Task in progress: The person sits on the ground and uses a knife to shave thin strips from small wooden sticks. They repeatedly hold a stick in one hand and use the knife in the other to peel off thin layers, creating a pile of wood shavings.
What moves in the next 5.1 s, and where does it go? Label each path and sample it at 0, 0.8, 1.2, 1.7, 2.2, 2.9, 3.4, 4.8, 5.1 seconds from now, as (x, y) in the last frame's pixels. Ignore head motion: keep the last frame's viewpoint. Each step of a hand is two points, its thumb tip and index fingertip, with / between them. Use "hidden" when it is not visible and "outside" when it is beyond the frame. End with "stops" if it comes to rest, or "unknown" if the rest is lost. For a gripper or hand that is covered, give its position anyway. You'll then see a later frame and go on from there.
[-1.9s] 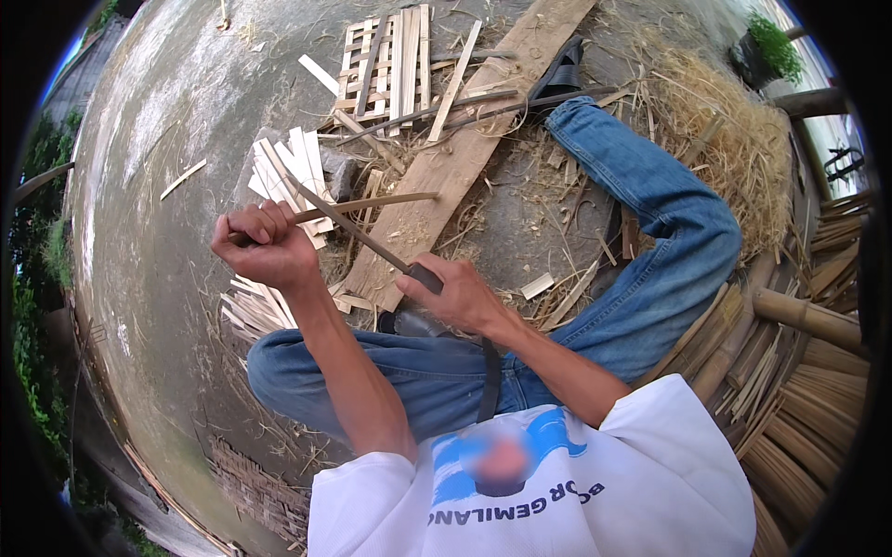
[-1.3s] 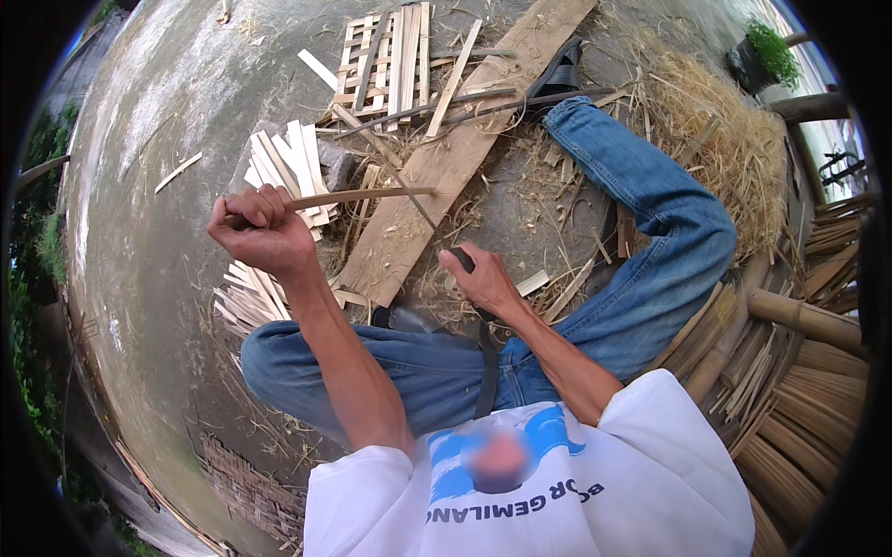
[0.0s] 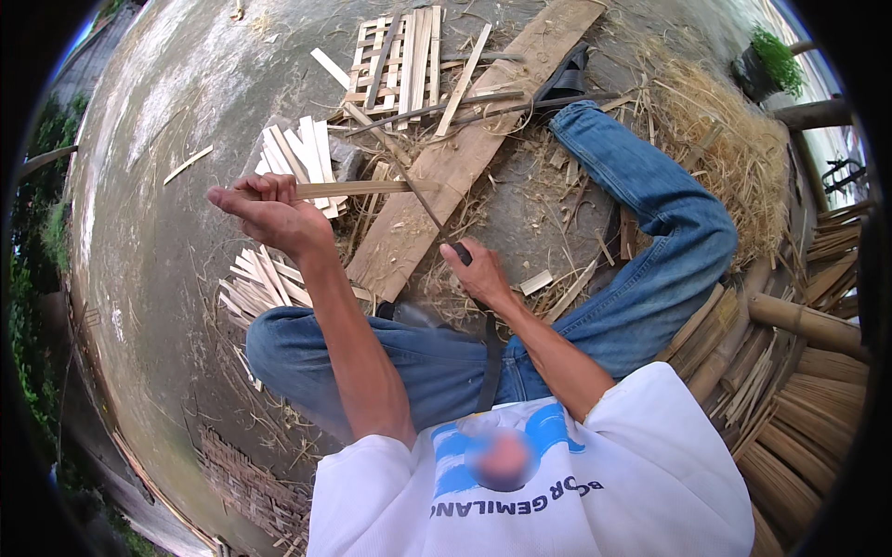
black-handled knife: (433, 220) (458, 221) (469, 220) (487, 168) (557, 84) (524, 109) (602, 63) (477, 148) (466, 154)
flat brown bamboo strip: (329, 189) (336, 185) (340, 168) (409, 118) (492, 212) (464, 235) (496, 202) (434, 141) (441, 144)
left hand: (207, 196)/(257, 194) (217, 194)/(246, 193) (308, 135)/(304, 135) (414, 132)/(429, 135) (478, 271)/(484, 265) (465, 289)/(477, 281) (488, 248)/(478, 233) (449, 155)/(436, 115) (454, 159)/(444, 125)
right hand: (443, 250)/(459, 264) (454, 245)/(466, 260) (469, 239)/(475, 257) (480, 205)/(494, 210) (550, 118)/(559, 119) (538, 149)/(549, 151) (567, 77)/(565, 79) (510, 161)/(467, 180) (500, 170)/(455, 184)

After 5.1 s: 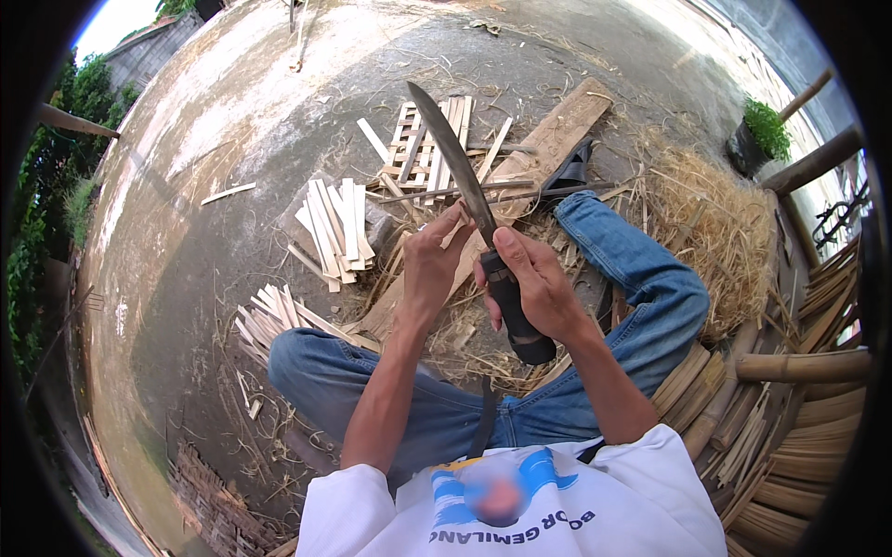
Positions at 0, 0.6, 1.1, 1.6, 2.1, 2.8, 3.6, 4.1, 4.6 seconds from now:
black-handled knife: (482, 219) (485, 218) (484, 220) (496, 215) (478, 202) (455, 270) (432, 277) (410, 286) (398, 295)
flat brown bamboo strip: (463, 216) (465, 215) (467, 216) (477, 215) (459, 214) (392, 230) (358, 246) (353, 253) (349, 253)
left hand: (471, 229)/(467, 201) (472, 228)/(471, 198) (476, 229)/(473, 202) (479, 238)/(463, 202) (436, 183)/(447, 230) (344, 210)/(363, 248) (279, 243)/(289, 233) (269, 258)/(275, 248) (265, 257)/(270, 249)
right hand: (505, 230)/(472, 242) (506, 230)/(471, 231) (501, 235)/(480, 213) (511, 232)/(486, 208) (494, 215)/(478, 208) (463, 289)/(473, 298) (421, 279)/(426, 305) (420, 309)/(427, 327) (429, 311)/(440, 335)

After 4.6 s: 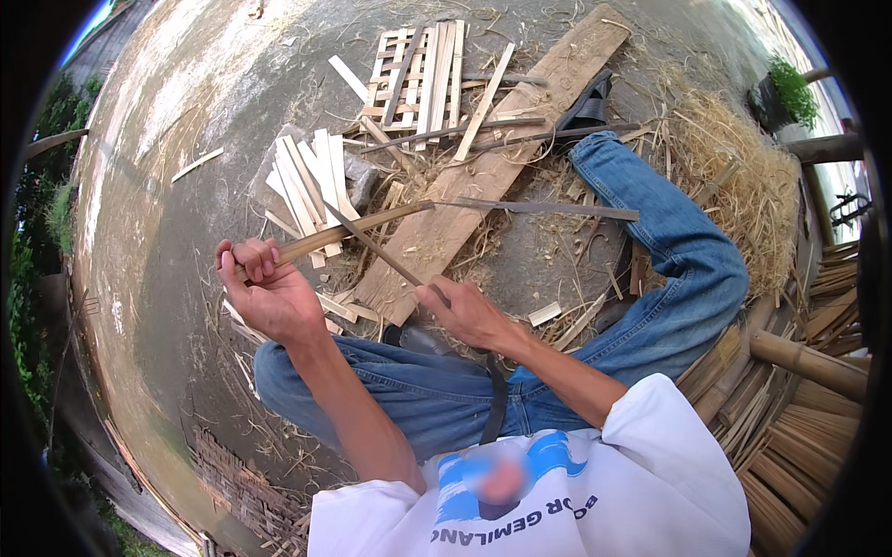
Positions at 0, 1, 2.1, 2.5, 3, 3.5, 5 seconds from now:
black-handled knife: (394, 265) (441, 262) (473, 221) (474, 188) (527, 163) (486, 229) (475, 242)
flat brown bamboo strip: (329, 235) (328, 245) (383, 181) (450, 211) (506, 220) (413, 228) (349, 239)
left hand: (228, 260)/(231, 250) (206, 268)/(233, 253) (400, 206)/(403, 196) (454, 207)/(460, 214) (502, 237)/(503, 248) (387, 196)/(399, 190) (235, 238)/(259, 201)
right hand: (432, 284)/(446, 305) (444, 273)/(454, 297) (449, 256)/(465, 263) (509, 219)/(525, 214) (569, 184)/(582, 185) (491, 258)/(510, 263) (470, 263)/(479, 277)

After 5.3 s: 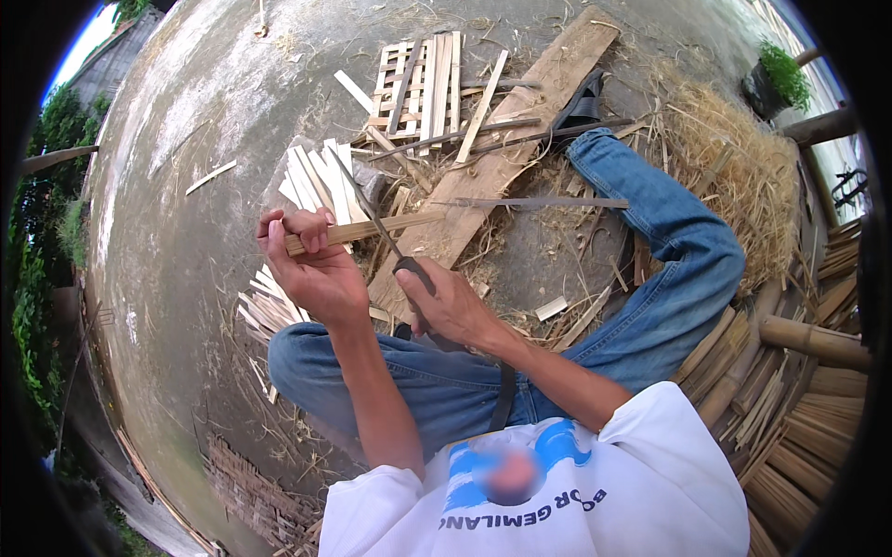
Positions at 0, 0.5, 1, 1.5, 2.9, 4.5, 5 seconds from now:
black-handled knife: (386, 238) (352, 247) (381, 244) (440, 243) (462, 254) stops
flat brown bamboo strip: (355, 231) (348, 238) (352, 237) (347, 232) (354, 267) (327, 234) (331, 231)
left hand: (271, 229)/(281, 215) (269, 238)/(273, 225) (271, 231)/(277, 219) (258, 233)/(268, 230) (250, 248)/(259, 236) (335, 207)/(355, 205) (343, 206)/(360, 204)
right hand: (401, 276)/(412, 289) (376, 285)/(392, 290) (406, 277)/(420, 295) (439, 267)/(452, 280) (445, 279)/(456, 274) (460, 122)/(473, 121) (462, 120)/(471, 116)

